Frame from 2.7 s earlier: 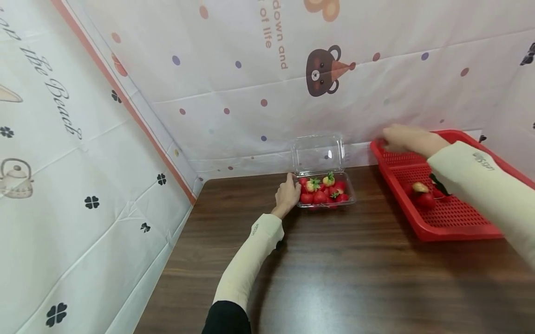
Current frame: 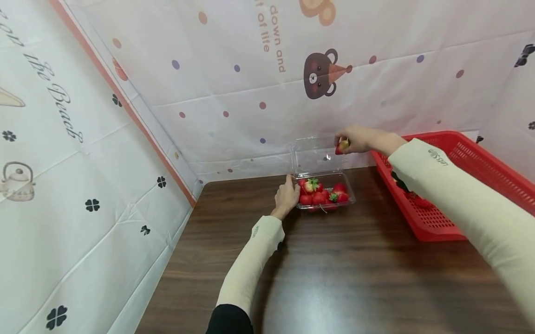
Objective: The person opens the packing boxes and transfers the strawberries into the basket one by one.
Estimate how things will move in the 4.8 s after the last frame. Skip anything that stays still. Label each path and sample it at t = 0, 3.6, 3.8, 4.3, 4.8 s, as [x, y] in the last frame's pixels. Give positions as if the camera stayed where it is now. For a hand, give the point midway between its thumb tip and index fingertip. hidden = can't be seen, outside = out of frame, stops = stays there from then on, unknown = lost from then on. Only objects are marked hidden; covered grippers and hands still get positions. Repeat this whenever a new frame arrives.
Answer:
pale-topped strawberry with large leaves: [342, 145] [454, 198] stops
right hand: [344, 149] [360, 155] [332, 183] [325, 205] unknown

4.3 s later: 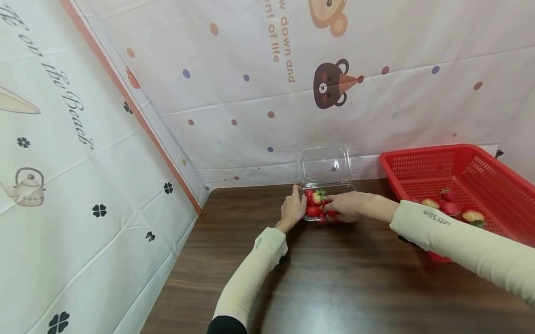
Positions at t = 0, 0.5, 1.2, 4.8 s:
red strawberry: [329, 212] hidden hidden [429, 195]

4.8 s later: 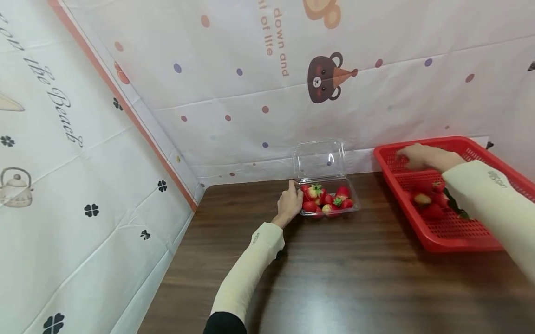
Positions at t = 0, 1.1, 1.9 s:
pale-topped strawberry: [314, 192] [314, 193] [325, 195]

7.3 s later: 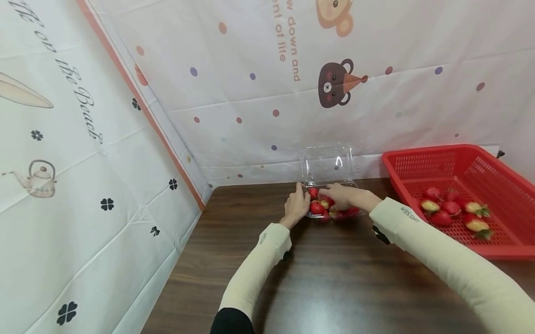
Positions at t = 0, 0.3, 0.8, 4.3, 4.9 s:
right hand: [328, 207] [333, 207] [340, 201] unknown

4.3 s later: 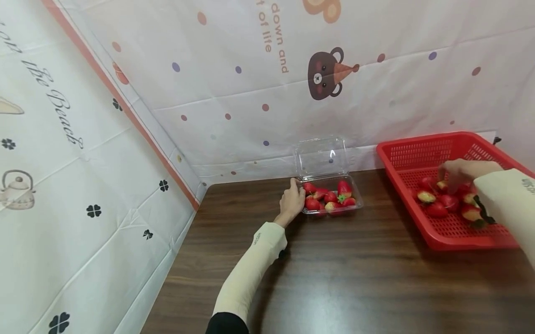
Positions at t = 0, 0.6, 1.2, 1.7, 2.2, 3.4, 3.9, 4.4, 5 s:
red strawberry: [330, 197] [330, 197] [330, 197] [330, 197] [330, 197] [331, 196] [334, 169] [346, 148] [384, 121]

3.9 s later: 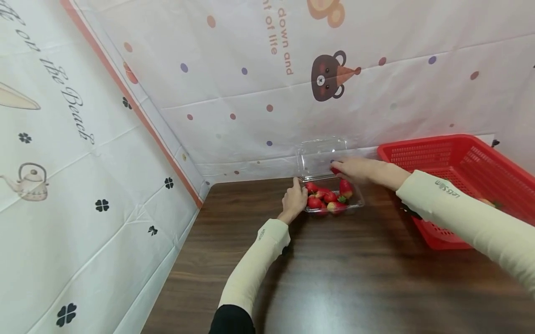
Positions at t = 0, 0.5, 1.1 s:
red strawberry: [336, 169] [347, 148] [385, 122]
right hand: [338, 175] [349, 155] [386, 130]

